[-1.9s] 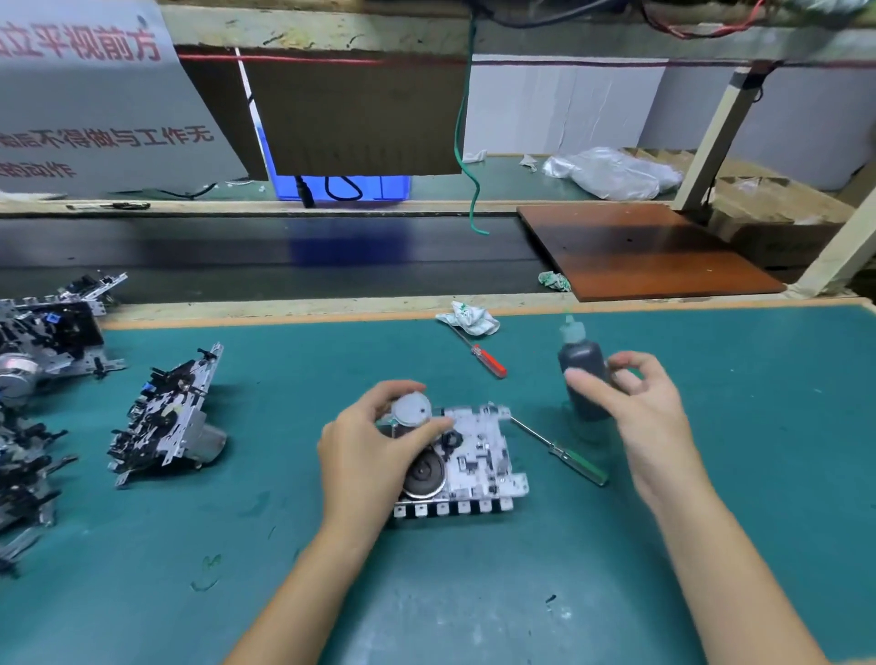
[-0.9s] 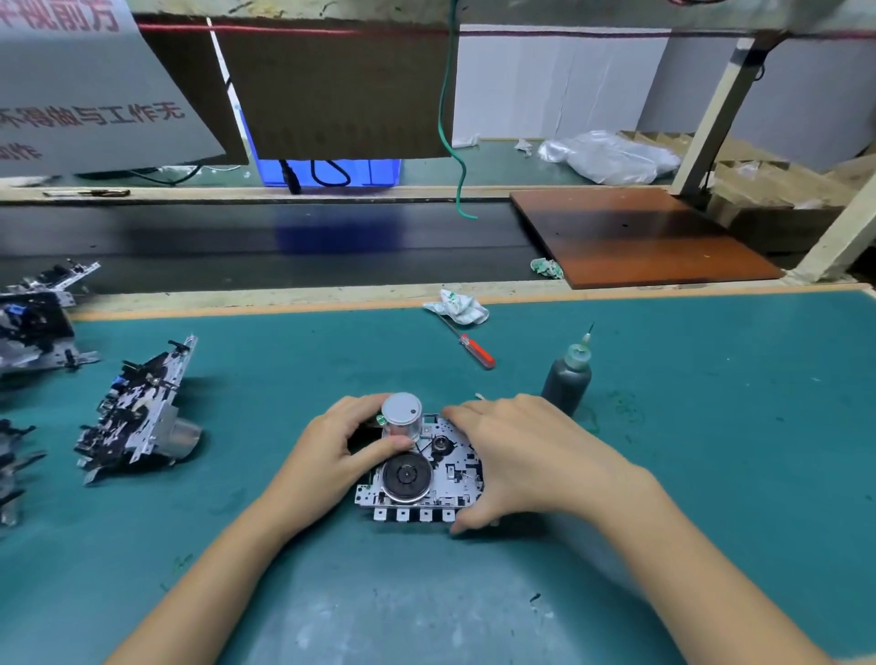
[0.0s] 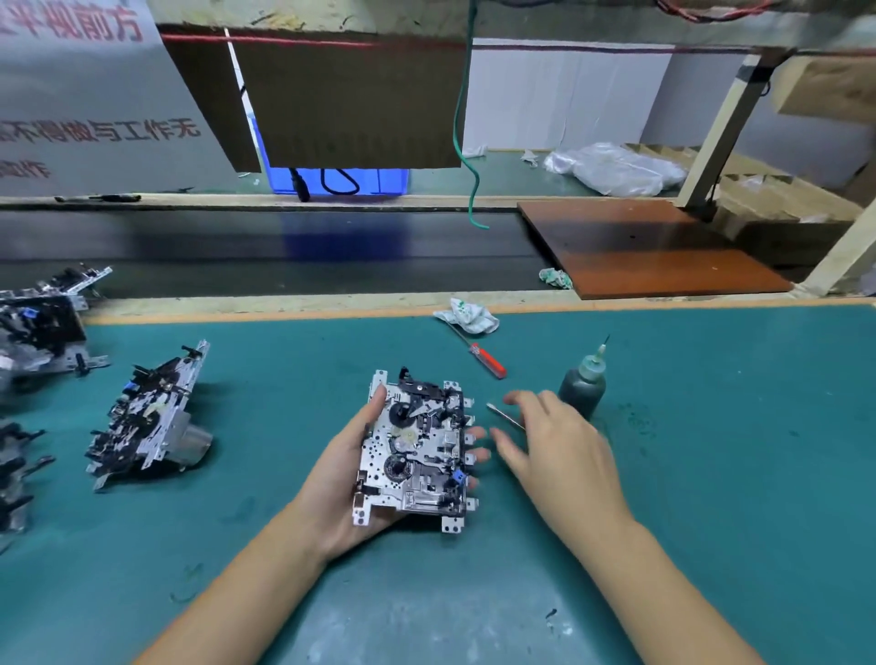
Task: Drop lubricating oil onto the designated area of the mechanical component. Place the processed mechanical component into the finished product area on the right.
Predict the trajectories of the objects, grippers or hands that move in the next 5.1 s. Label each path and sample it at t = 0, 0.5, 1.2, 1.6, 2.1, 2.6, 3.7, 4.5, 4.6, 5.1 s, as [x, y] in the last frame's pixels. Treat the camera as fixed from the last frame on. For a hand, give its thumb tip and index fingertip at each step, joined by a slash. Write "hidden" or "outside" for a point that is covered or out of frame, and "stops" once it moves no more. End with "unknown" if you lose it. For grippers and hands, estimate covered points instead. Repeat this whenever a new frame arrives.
metal cassette mechanism with motor: [418, 450] [415, 448] [417, 450] [419, 453] [422, 453] [411, 453] [459, 480] [452, 481] [455, 479] [460, 482]
green-handled screwdriver: [512, 420] [533, 496] [533, 511] [540, 505] [541, 512] [502, 443] [558, 490] stops
left hand: [395, 387]/[465, 413] [385, 384]/[457, 419] [386, 384]/[459, 423] [389, 387]/[456, 424] [374, 376]/[464, 426] [348, 369]/[460, 425] [452, 555]/[379, 557] [448, 555]/[367, 550] [446, 539]/[370, 550] [439, 578]/[373, 552]
right hand: [491, 417]/[503, 401] [472, 421]/[483, 455] [453, 454]/[500, 518] [452, 453]/[516, 502] [460, 449]/[519, 523] [494, 431]/[491, 391] [498, 542]/[548, 533] [497, 539]/[542, 531] [494, 549]/[544, 532] [488, 542]/[548, 532]

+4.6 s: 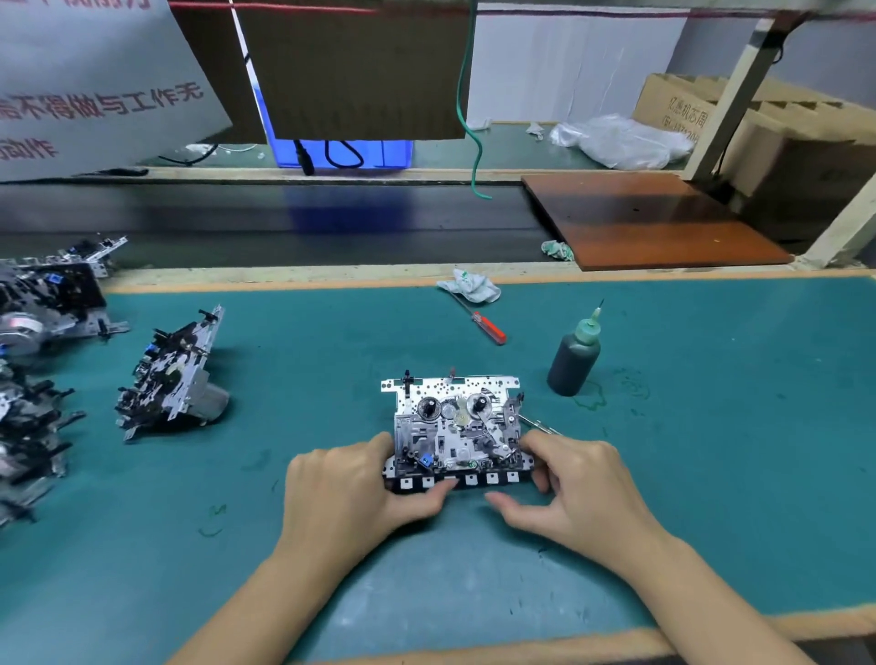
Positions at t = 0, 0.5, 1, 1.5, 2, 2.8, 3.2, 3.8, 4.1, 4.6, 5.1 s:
left hand: [447, 483]/[377, 494] [440, 517]/[381, 494] [442, 496]/[374, 493] [449, 497]/[369, 492] [459, 525]/[390, 499] [438, 465]/[360, 484] [400, 390]/[347, 466] [457, 400]/[485, 389] [458, 411]/[486, 388] [458, 404]/[483, 378] [464, 402]/[485, 378]
right hand: [491, 493]/[538, 481] [486, 487]/[542, 480] [490, 504]/[539, 486] [491, 489]/[542, 489] [489, 488]/[537, 480] [507, 452]/[541, 472] [484, 395]/[517, 473] [466, 458]/[472, 415] [473, 451]/[472, 411] [493, 467]/[517, 459] [472, 450]/[472, 406]

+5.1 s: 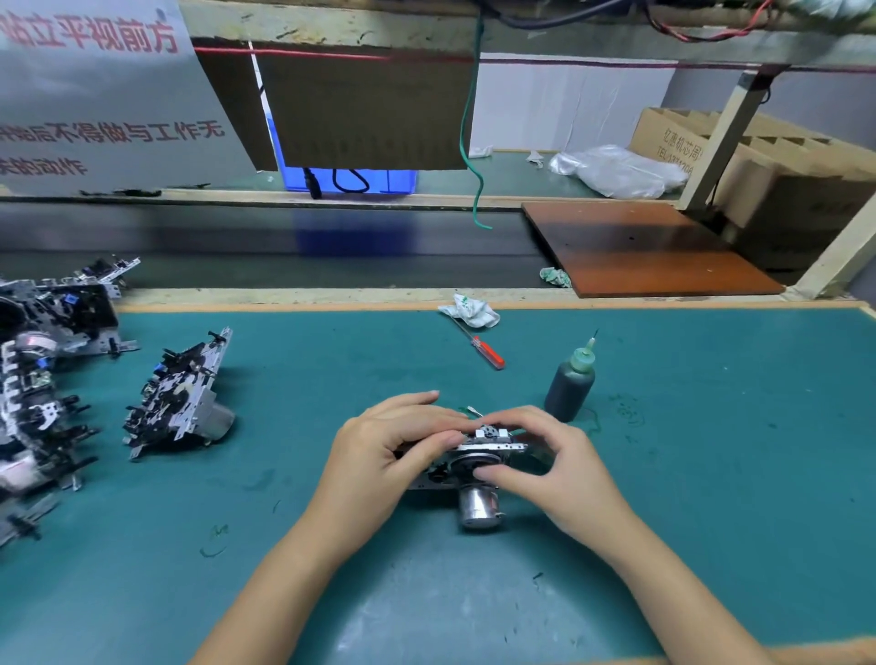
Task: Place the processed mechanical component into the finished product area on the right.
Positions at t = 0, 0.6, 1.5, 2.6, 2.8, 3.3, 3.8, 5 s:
metal cassette mechanism with motor: [463, 463] [464, 463] [454, 467] outside outside hidden hidden hidden
metal cassette mechanism with motor: [179, 394] [179, 394] [179, 394] [179, 394] [179, 394] [179, 394] [182, 391] [491, 459]
left hand: [463, 429]/[483, 407] [466, 428]/[489, 428] [453, 429]/[444, 429] outside outside [354, 465]/[342, 446] [206, 409]/[118, 401] [486, 521]/[461, 394]
right hand: [470, 475]/[471, 432] [468, 472]/[465, 429] [455, 432]/[490, 432] outside outside [350, 474]/[357, 447] [183, 352]/[206, 387] [523, 429]/[505, 401]

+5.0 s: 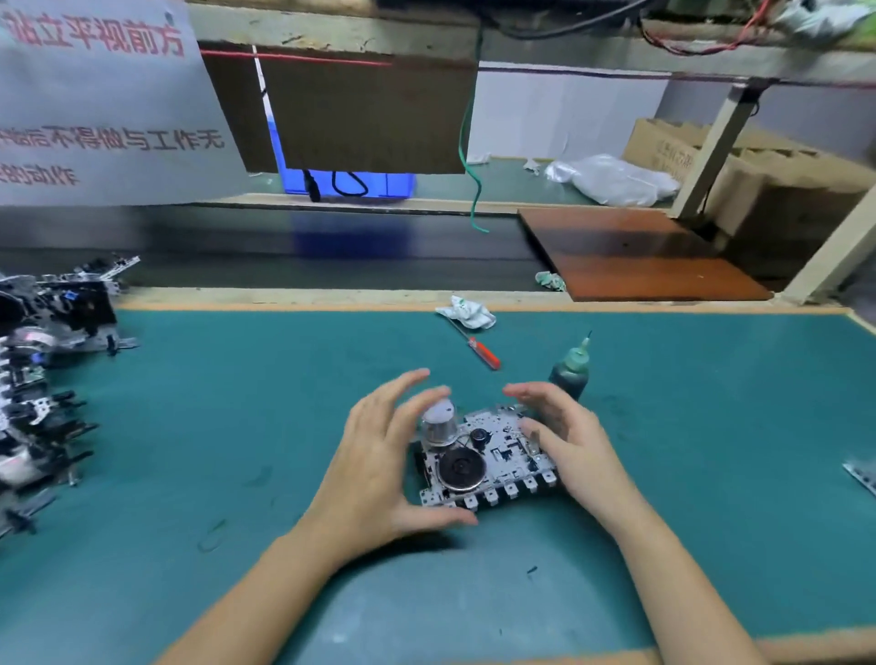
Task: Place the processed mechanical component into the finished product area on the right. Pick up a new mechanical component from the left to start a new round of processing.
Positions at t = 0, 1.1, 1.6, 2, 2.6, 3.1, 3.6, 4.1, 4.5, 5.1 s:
metal cassette mechanism with motor: [486, 455] [477, 458] [477, 458] [477, 458] [471, 458] [463, 429] [456, 410] [429, 465] [413, 425] [412, 428]
green-handled screwdriver: [524, 441] [524, 441] [524, 441] [524, 441] [524, 441] [524, 441] [524, 441] [524, 441] [524, 441] [515, 473]
left hand: [481, 515]/[457, 390] [474, 542]/[461, 394] [472, 539]/[461, 395] [469, 539]/[462, 396] [463, 525]/[457, 393] [455, 518]/[413, 359] [385, 357]/[475, 392] [378, 380]/[486, 421] [360, 352]/[459, 387] [373, 366]/[453, 403]
right hand: [518, 426]/[501, 399] [520, 418]/[505, 402] [518, 414]/[505, 401] [517, 413]/[505, 402] [490, 543]/[464, 385] [465, 498]/[452, 395] [440, 467]/[421, 432] [450, 517]/[427, 495] [510, 409]/[524, 387] [453, 431]/[478, 468]

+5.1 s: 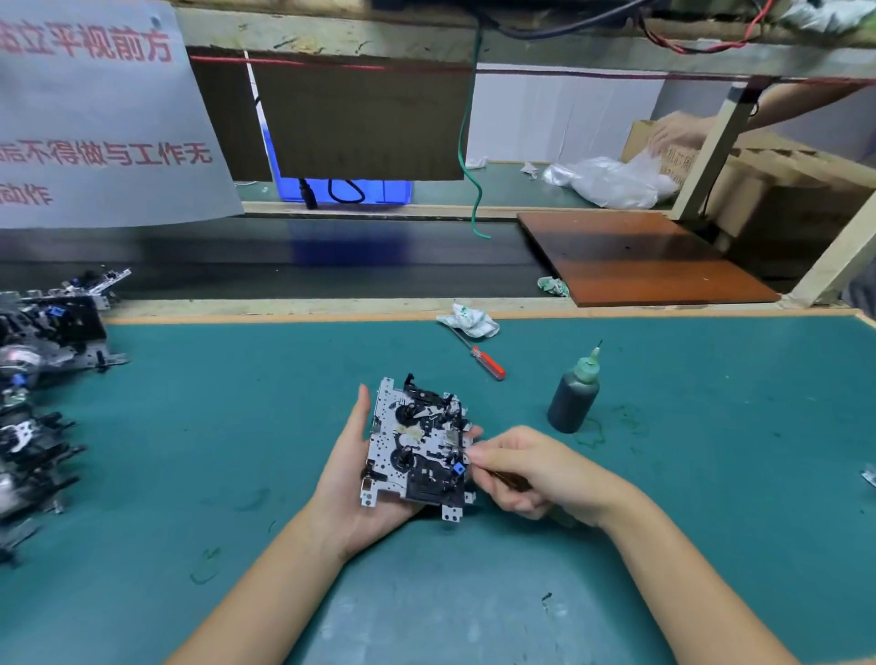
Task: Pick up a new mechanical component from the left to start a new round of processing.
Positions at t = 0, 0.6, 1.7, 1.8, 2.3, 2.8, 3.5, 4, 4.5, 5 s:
dark oil bottle with green nozzle: [575, 395] [575, 395] [575, 395] [575, 395] [548, 371] [555, 396] [548, 400] [550, 398] stops
metal cassette mechanism with motor: [418, 447] [420, 448] [420, 439] [417, 439] [421, 458] [421, 461] [420, 462] [420, 461] [421, 458] [426, 512]
green-handled screwdriver: [527, 494] [533, 498] [507, 421] [500, 435] [513, 454] stops
left hand: [375, 381]/[458, 417] [383, 388]/[457, 419] [338, 387]/[443, 411] [336, 388]/[441, 408] [391, 402]/[464, 424] [392, 403]/[464, 428] [392, 403]/[466, 427] [393, 401]/[466, 426] [384, 398]/[461, 426] [410, 411]/[460, 483]
right hand: [460, 449]/[488, 488] [462, 456]/[494, 500] [499, 414]/[489, 433] [510, 393]/[501, 399] [533, 384]/[542, 355] [556, 366]/[539, 385] [532, 372]/[544, 404] [536, 377]/[533, 390] [534, 399]/[556, 368] [504, 518]/[479, 448]

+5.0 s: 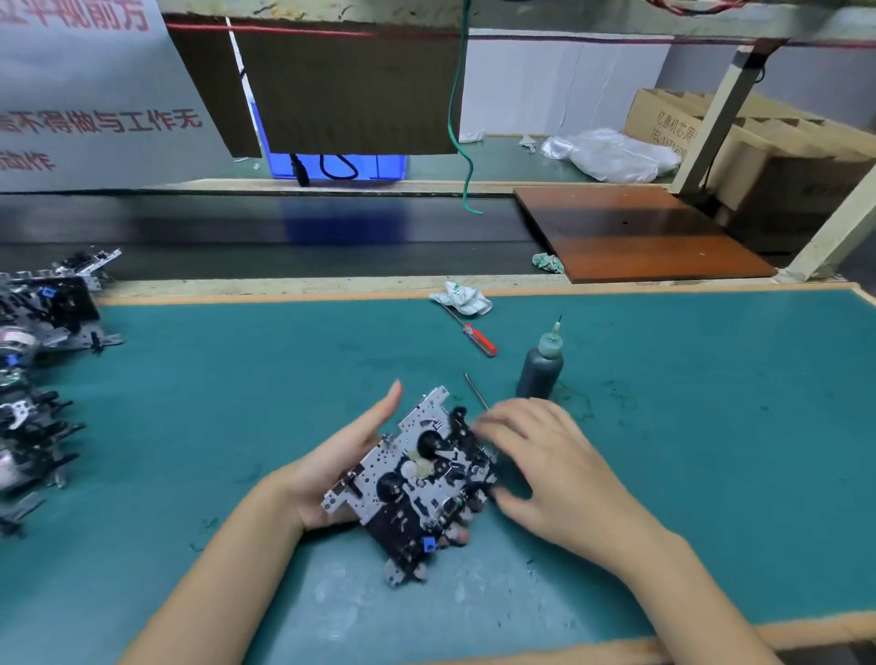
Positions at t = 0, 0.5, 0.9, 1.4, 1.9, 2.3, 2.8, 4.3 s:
metal cassette mechanism with motor: [415, 483] [446, 447] [446, 440] [450, 442] [451, 444] [449, 445] [449, 444] [459, 442]
left hand: [398, 387]/[448, 455] [443, 520]/[383, 494] [443, 495]/[379, 508] [425, 486]/[356, 500] [445, 517]/[371, 502] [443, 511]/[367, 509] [434, 481]/[370, 509] [462, 409]/[482, 411]
right hand: [492, 488]/[468, 422] [479, 489]/[522, 471] [476, 489]/[524, 467] [476, 493]/[526, 474] [478, 480]/[526, 475] [477, 482]/[522, 475] [479, 480]/[523, 479] [468, 452]/[462, 416]

